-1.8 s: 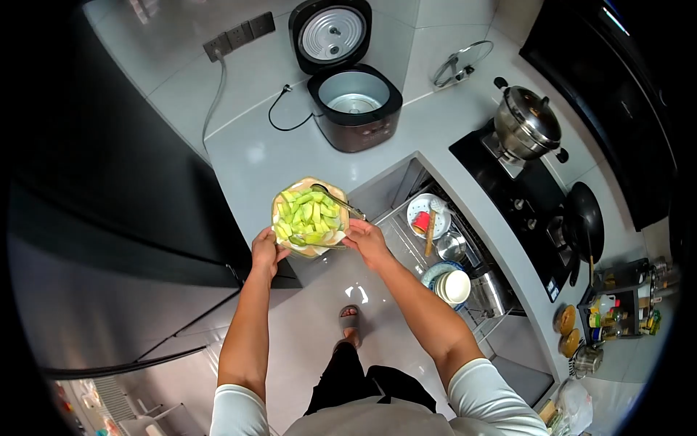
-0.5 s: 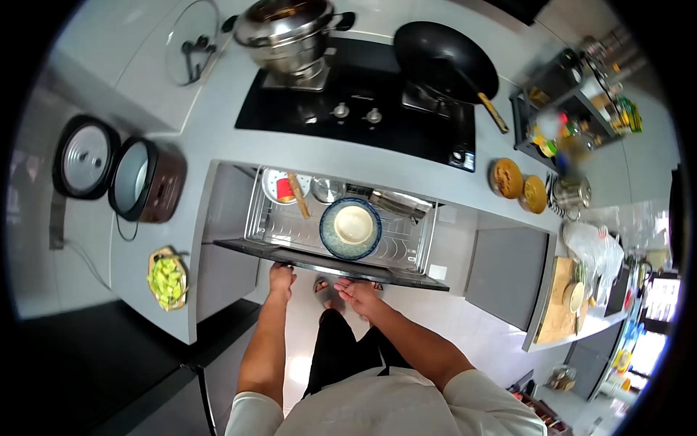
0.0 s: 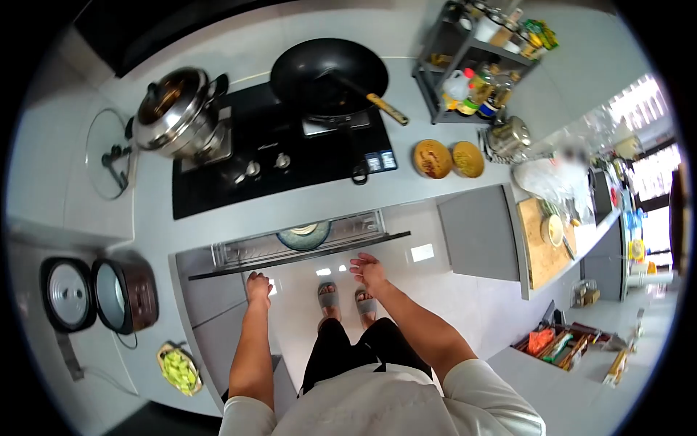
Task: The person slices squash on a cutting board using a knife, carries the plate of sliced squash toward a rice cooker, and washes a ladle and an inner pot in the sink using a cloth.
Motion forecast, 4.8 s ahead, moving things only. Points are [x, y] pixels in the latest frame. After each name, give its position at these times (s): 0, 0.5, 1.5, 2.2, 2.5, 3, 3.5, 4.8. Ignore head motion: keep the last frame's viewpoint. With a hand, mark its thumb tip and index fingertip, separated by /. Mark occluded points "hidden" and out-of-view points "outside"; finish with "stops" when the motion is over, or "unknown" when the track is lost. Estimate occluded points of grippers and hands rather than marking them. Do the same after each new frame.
black inner pot: hidden [577, 165] [577, 165] [577, 165] [580, 167] [606, 168] [616, 191] [595, 189]
metal ladle with wooden handle: hidden [585, 162] [585, 162] [585, 162] [585, 162] [585, 162] [604, 204] [590, 202]
left hand: [266, 278]/[259, 272] [436, 263]/[437, 252] [598, 224]/[595, 218] [585, 177]/[581, 175] [586, 180]/[586, 180] [611, 183]/[611, 182] [618, 200]/[618, 199] [594, 192]/[591, 187]
right hand: [358, 270]/[357, 256] [472, 293]/[471, 284] [604, 261]/[603, 257] [599, 185]/[595, 182] [591, 181]/[591, 180] [614, 187]/[613, 185] [622, 207]/[621, 205] [605, 206]/[603, 205]

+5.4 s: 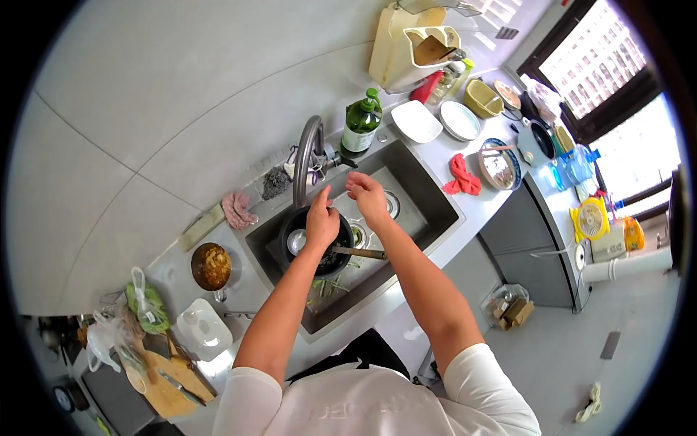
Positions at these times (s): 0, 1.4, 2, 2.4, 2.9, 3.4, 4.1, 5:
metal ladle with wooden handle: [343, 251] [343, 251] [343, 251] [343, 251] [343, 251] [343, 251] [343, 251] [319, 247]
white dishcloth with purple trim: [296, 163] [316, 168] [354, 181] [367, 137] [371, 123] [363, 164] [331, 222] [347, 227]
left hand: [332, 209]/[329, 185] [336, 210]/[331, 194] [351, 179]/[344, 171] [359, 129]/[358, 122] [364, 113]/[367, 109] [360, 163]/[354, 153] [326, 223]/[321, 212] [332, 253]/[331, 252]
right hand: [352, 185]/[349, 175] [330, 167]/[329, 167] [382, 173]/[376, 167] [398, 110]/[385, 95] [392, 104]/[373, 90] [385, 131]/[376, 118] [357, 191]/[357, 188] [348, 216]/[349, 215]

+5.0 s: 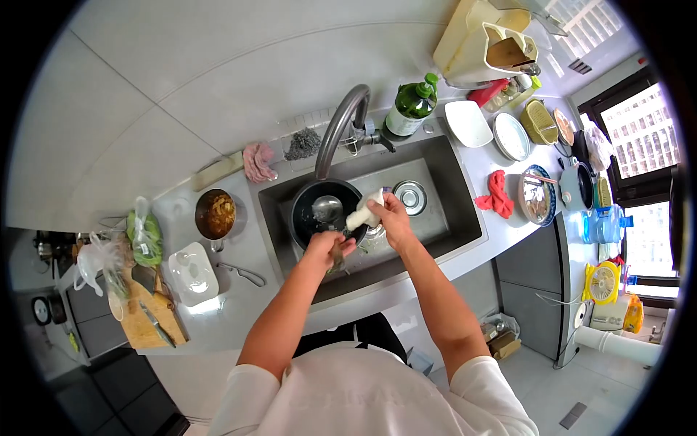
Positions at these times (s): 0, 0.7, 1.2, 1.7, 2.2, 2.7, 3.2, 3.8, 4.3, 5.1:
metal ladle with wooden handle: [331, 223] [297, 251] [297, 245] [290, 251] [275, 247] [281, 246] [288, 249] [293, 250] [287, 251] [290, 263]
white dishcloth with purple trim: [366, 211] [316, 220] [311, 228] [316, 227] [306, 206] [320, 218] [332, 211] [300, 230] [304, 225] [325, 223]
left hand: [343, 233]/[342, 231] [289, 264]/[293, 265] [295, 263]/[299, 267] [287, 273]/[290, 275] [271, 267]/[274, 271] [277, 268]/[280, 269] [284, 272]/[287, 273] [293, 269]/[295, 273] [282, 273]/[275, 279] [279, 279]/[278, 293]
right hand: [370, 201]/[372, 200] [323, 222]/[327, 206] [328, 223]/[315, 226] [325, 222]/[330, 232] [318, 218]/[314, 199] [329, 214]/[331, 222] [331, 204]/[336, 210] [304, 225]/[297, 232] [305, 228]/[304, 231] [328, 226]/[334, 222]

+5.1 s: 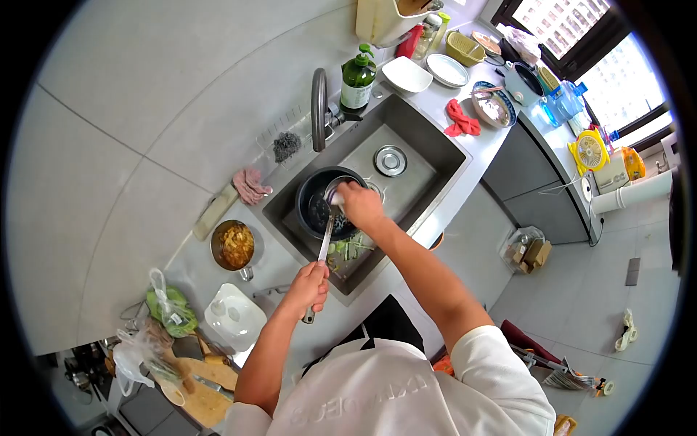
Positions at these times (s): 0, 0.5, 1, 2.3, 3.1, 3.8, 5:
white dishcloth with purple trim: [337, 196] [336, 190] [337, 192] [344, 207] [326, 194] [342, 186] [331, 215]
left hand: [323, 260]/[327, 275] [324, 263]/[328, 277] [324, 266]/[328, 279] [318, 277]/[310, 281] [321, 279]/[310, 280] [316, 268]/[310, 279] [319, 276]/[313, 287]
right hand: [341, 197]/[344, 191] [341, 190]/[346, 181] [339, 193]/[344, 183] [349, 201]/[350, 185] [322, 189]/[325, 182] [324, 167]/[325, 176] [325, 194]/[323, 191]

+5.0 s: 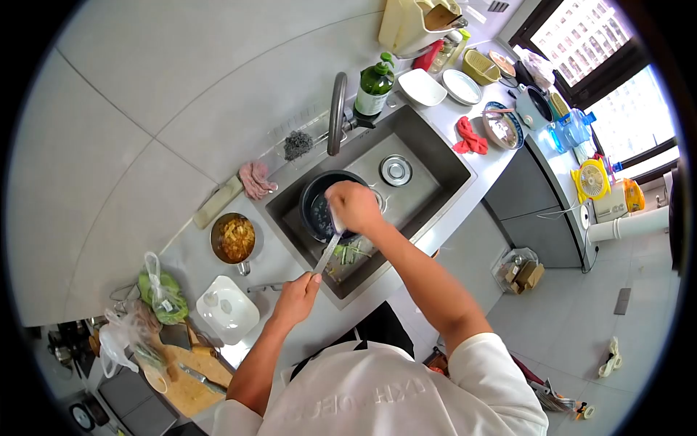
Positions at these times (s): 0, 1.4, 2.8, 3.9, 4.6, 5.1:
metal ladle with wooden handle: [327, 253] [346, 249] [343, 231] [323, 243] [335, 270] [339, 260]
white dishcloth with purple trim: [338, 219] [368, 222] [332, 246] [362, 219] [350, 226] [363, 213]
left hand: [319, 278]/[312, 288] [338, 281]/[336, 299] [338, 287]/[330, 295] [321, 269]/[314, 275] [329, 293]/[328, 302] [334, 289]/[337, 297]
right hand: [334, 197]/[332, 194] [383, 201]/[370, 210] [329, 237]/[332, 243] [360, 206]/[360, 205] [349, 225]/[342, 215] [364, 203]/[360, 210]

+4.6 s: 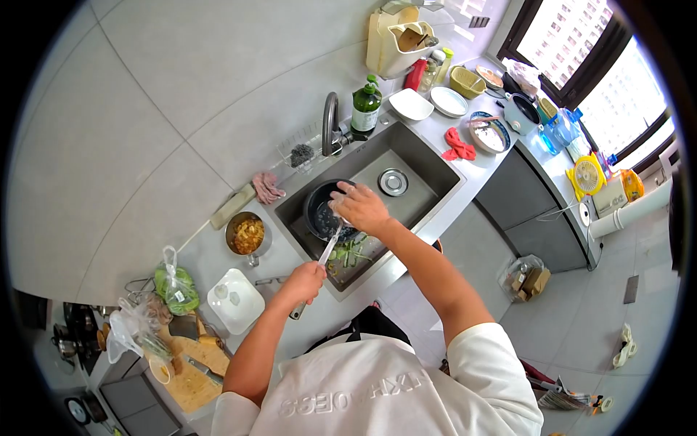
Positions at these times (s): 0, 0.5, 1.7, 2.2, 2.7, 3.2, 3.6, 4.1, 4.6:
white dishcloth with purple trim: [342, 211] [355, 206] [336, 218] [357, 209] [345, 213] [336, 222] [352, 205] [341, 225] [331, 208]
right hand: [341, 210]/[335, 202] [356, 197]/[353, 204] [335, 211]/[332, 219] [350, 205]/[364, 207] [346, 212]/[344, 204] [334, 213]/[335, 222] [354, 214]/[361, 198] [346, 228]/[343, 217] [341, 211]/[331, 199]

